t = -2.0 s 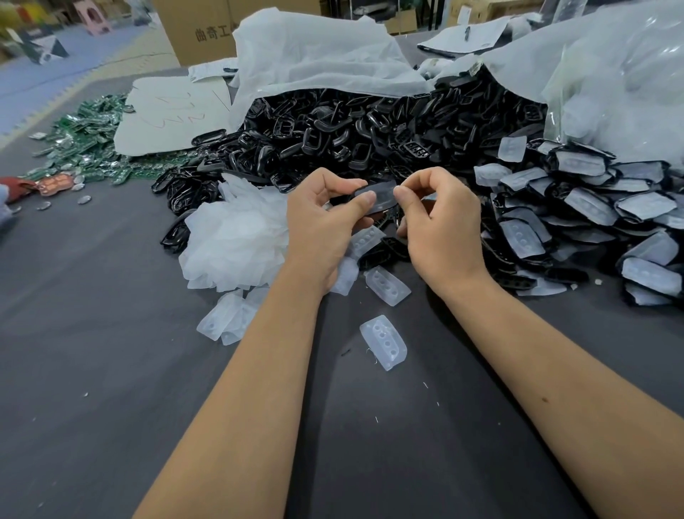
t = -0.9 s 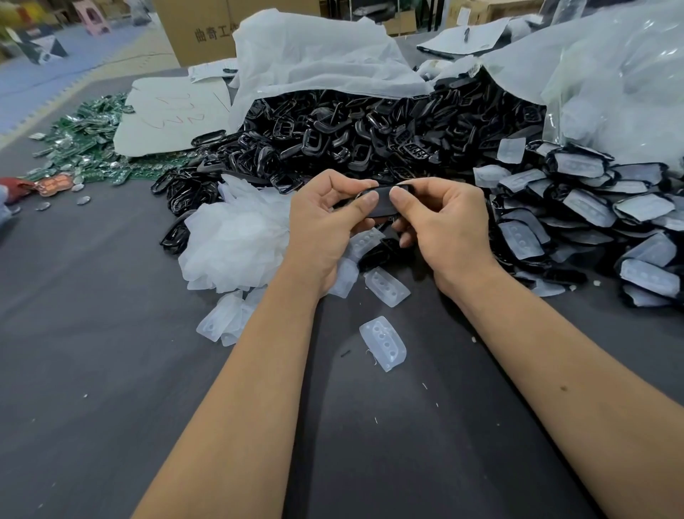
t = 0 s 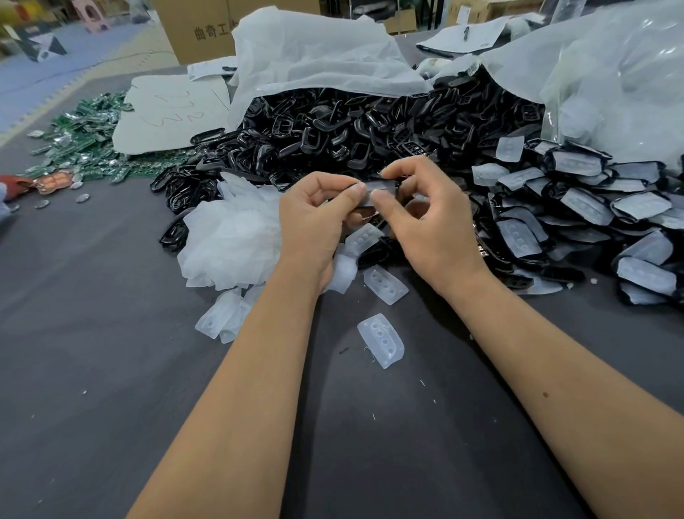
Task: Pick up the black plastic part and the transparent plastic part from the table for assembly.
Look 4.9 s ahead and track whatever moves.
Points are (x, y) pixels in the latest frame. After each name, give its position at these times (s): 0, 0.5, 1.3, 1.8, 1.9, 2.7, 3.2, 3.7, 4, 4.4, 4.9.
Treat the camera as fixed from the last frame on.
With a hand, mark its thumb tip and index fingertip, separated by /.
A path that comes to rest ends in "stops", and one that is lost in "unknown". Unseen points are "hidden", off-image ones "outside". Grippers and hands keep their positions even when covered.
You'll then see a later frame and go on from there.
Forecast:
black key fob shell with translucent pad: (374, 193) (380, 181) (384, 190) (386, 193) (388, 192) (376, 188) (372, 178) (376, 187) (381, 213) (379, 207) (382, 206)
left hand: (363, 194)/(358, 191) (353, 173)/(366, 179) (370, 188)/(385, 192) (374, 193)/(382, 198) (373, 193)/(382, 196) (362, 192)/(369, 187) (359, 185)/(366, 179) (359, 190)/(370, 181) (367, 195)/(368, 218) (370, 199)/(374, 192) (375, 204)/(377, 195)
right hand: (380, 193)/(385, 179) (395, 184)/(384, 188) (397, 202)/(395, 174) (399, 206)/(396, 173) (401, 205)/(397, 172) (392, 204)/(391, 176) (388, 199)/(390, 178) (390, 214)/(382, 198) (413, 211)/(390, 213) (416, 193)/(403, 179) (392, 203)/(399, 205)

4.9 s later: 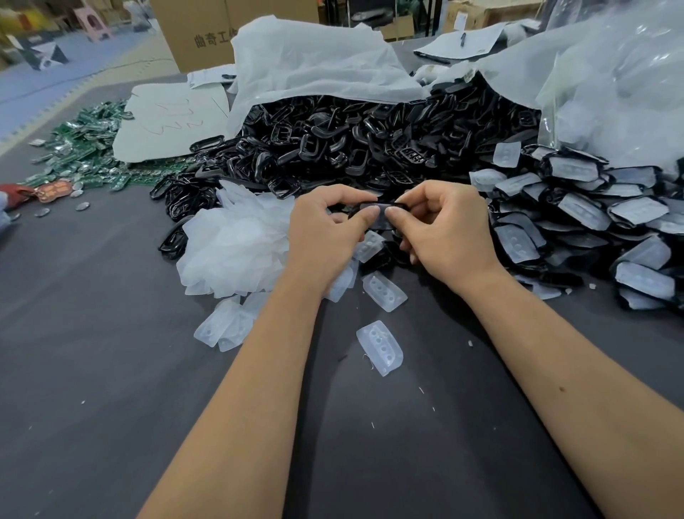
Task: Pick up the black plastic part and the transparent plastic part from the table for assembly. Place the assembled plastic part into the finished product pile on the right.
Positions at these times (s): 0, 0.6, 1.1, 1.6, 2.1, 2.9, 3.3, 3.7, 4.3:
black key fob shell with translucent pad: (381, 213) (396, 197) (581, 148) hidden hidden hidden hidden hidden hidden
black key fob shell: hidden hidden hidden hidden (376, 219) (364, 199) (377, 201) (373, 196) (342, 179)
small black button insert: hidden hidden hidden hidden hidden (446, 167) (405, 176) (382, 196) (375, 201)
left hand: (373, 211)/(376, 202) (383, 190)/(385, 181) (560, 127)/(546, 121) (421, 194)/(424, 180) (372, 215)/(360, 209) (371, 196)/(357, 199) (375, 192)/(368, 200) (365, 190)/(371, 201) (335, 179)/(348, 182)
right hand: (390, 209)/(397, 212) (389, 214)/(399, 183) (559, 150)/(594, 131) (472, 163)/(465, 158) (391, 183)/(397, 164) (447, 165)/(441, 160) (403, 174)/(399, 175) (380, 201)/(383, 183) (376, 205)/(378, 197)

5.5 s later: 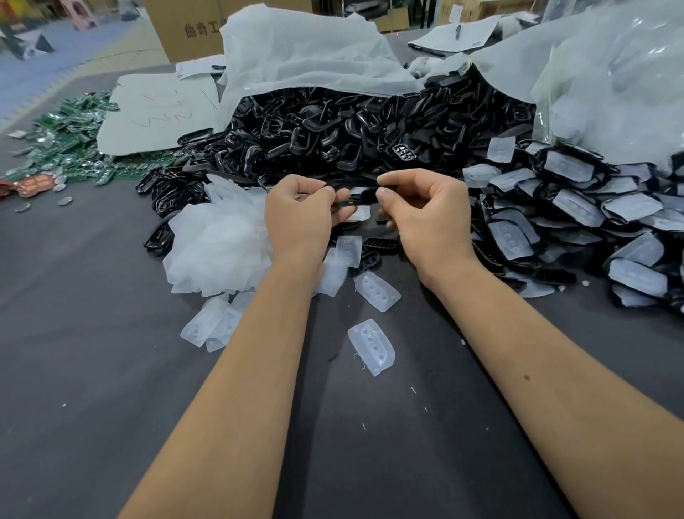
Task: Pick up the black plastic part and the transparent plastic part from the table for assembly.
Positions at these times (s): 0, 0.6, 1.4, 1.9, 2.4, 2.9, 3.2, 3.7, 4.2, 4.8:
black key fob shell: (351, 197) (364, 199) (367, 196) (361, 204) (331, 192) (328, 189) (334, 190) (334, 192) (320, 177) (316, 175)
translucent silicone button pad: (377, 291) (377, 291) (377, 291) (377, 291) (378, 290) (363, 207) (371, 205) (367, 212) (347, 206) (351, 213)
left hand: (327, 198)/(328, 196) (352, 200)/(350, 202) (363, 199)/(364, 187) (352, 210)/(356, 195) (328, 195)/(326, 184) (317, 196)/(315, 189) (329, 193)/(325, 190) (329, 196)/(326, 193) (313, 183)/(310, 177) (309, 179)/(304, 174)
right hand: (381, 194)/(378, 185) (380, 188)/(391, 192) (376, 197)/(375, 197) (370, 207)/(386, 197) (364, 281)/(382, 282) (357, 202)/(363, 204) (366, 200)/(368, 181) (370, 194)/(362, 198) (372, 199)/(374, 190) (323, 247)/(341, 244)

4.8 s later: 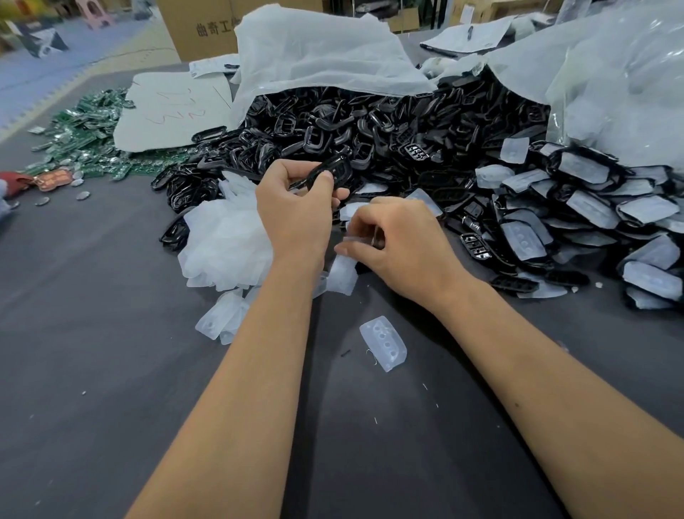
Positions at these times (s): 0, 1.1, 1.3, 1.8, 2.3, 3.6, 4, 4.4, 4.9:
black key fob shell: (330, 173) (353, 192) (353, 192) (372, 190) (362, 186) (350, 195) (364, 193) (364, 197) (371, 200)
translucent silicone button pad: (356, 242) (392, 186) (392, 186) (404, 187) (420, 182) (378, 189) (389, 189) (372, 197) (377, 200)
left hand: (322, 177)/(318, 172) (352, 196)/(352, 190) (350, 196)/(350, 186) (370, 193)/(369, 179) (356, 191)/(358, 177) (371, 194)/(366, 182) (360, 191)/(371, 182) (344, 164)/(379, 186) (349, 166)/(381, 185)
right hand: (335, 245)/(353, 242) (401, 198)/(385, 176) (414, 199)/(387, 175) (401, 185)/(392, 210) (395, 198)/(404, 169) (386, 193)/(396, 180) (405, 181)/(401, 180) (388, 180)/(395, 192) (394, 179)/(401, 194)

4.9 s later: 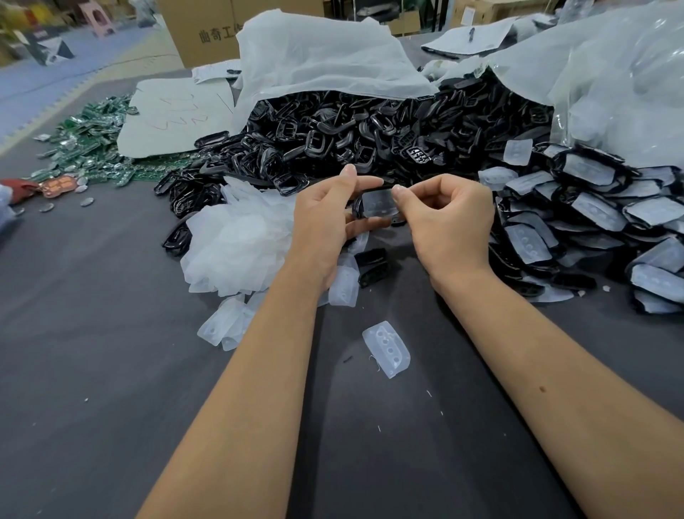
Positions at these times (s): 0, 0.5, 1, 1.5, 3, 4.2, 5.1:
black key fob shell: (373, 203) (381, 203) (382, 200) (385, 199) (383, 202) (377, 206) (377, 183)
left hand: (351, 170)/(383, 189) (369, 202)/(380, 190) (364, 202)/(375, 187) (373, 200)/(381, 184) (371, 201)/(379, 189) (373, 209)/(375, 195) (371, 183)/(374, 182)
right hand: (396, 182)/(403, 197) (398, 183)/(403, 200) (415, 186)/(405, 187) (402, 196)/(397, 197) (398, 196)/(387, 193) (391, 194)/(387, 193) (394, 187)/(383, 190)

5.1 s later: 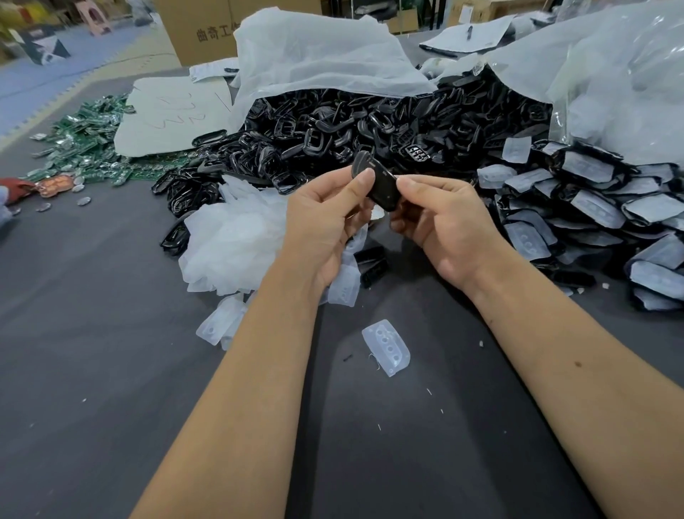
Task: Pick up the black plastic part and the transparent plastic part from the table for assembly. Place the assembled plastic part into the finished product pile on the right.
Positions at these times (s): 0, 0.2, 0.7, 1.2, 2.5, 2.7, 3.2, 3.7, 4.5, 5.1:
black key fob shell: (376, 181) (374, 181) (373, 183) (376, 184) (374, 197) (377, 196) (386, 204) (380, 201) (577, 130) (543, 146)
translucent silicone button pad: hidden hidden hidden hidden (378, 198) (377, 197) (386, 206) (382, 202) (575, 130) (543, 146)
left hand: (370, 181)/(373, 180) (368, 177)/(374, 181) (363, 185)/(374, 181) (367, 183)/(373, 185) (368, 197)/(358, 192) (370, 197)/(353, 199) (380, 200)/(363, 205) (369, 195)/(353, 205) (535, 101)/(530, 149) (343, 204)/(354, 192)
right hand: (393, 185)/(382, 188) (394, 190)/(384, 180) (392, 195)/(391, 179) (394, 195)/(397, 172) (410, 187)/(396, 163) (383, 188)/(398, 188) (387, 199)/(407, 200) (374, 219)/(385, 188) (548, 134)/(580, 110) (404, 196)/(392, 186)

